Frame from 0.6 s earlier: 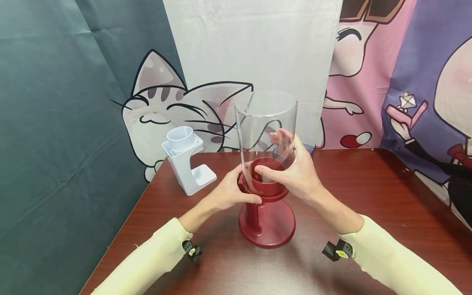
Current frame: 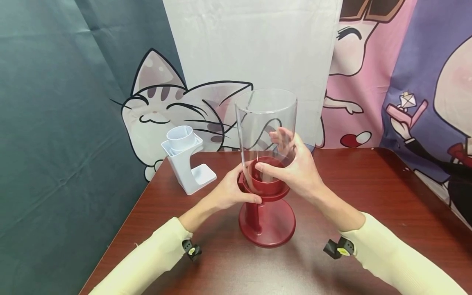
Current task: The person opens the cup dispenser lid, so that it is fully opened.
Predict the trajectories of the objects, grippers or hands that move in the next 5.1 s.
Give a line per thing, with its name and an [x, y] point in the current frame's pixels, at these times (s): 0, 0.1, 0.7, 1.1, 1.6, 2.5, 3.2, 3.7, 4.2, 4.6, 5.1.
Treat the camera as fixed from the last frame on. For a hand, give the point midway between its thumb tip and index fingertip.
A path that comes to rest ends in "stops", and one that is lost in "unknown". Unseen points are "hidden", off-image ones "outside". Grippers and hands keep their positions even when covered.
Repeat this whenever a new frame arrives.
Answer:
clear plastic cylindrical cover: [266, 140] [267, 140] [267, 140] [267, 141] [268, 140] [277, 132] [315, 120] [332, 121] [349, 129] [355, 137] [350, 150]
red cup dispenser stand: [264, 204] [264, 204] [265, 204] [264, 205] [264, 205] [264, 205] [257, 197] [248, 182] [244, 167] [242, 161] [243, 157]
left hand: [261, 180] [261, 180] [261, 179] [261, 180] [261, 180] [262, 182] [251, 175] [240, 161] [235, 146] [236, 141] [237, 136]
right hand: [268, 146] [269, 147] [269, 146] [269, 148] [269, 146] [277, 135] [310, 125] [328, 126] [343, 131] [354, 137] [352, 147]

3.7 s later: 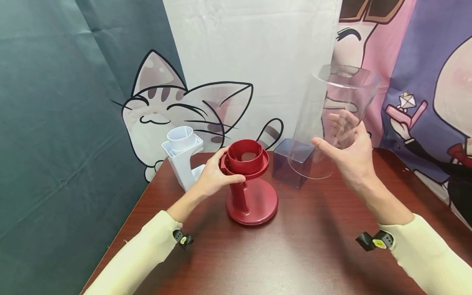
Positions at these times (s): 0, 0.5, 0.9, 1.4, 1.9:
clear plastic cylindrical cover: [332, 121] [349, 129] [354, 138] [350, 150] [343, 155]
red cup dispenser stand: [248, 183] [244, 167] [242, 162] [243, 157] [245, 157]
left hand: [240, 161] [235, 147] [236, 141] [237, 136] [240, 138]
right hand: [328, 126] [343, 131] [354, 138] [352, 148] [345, 155]

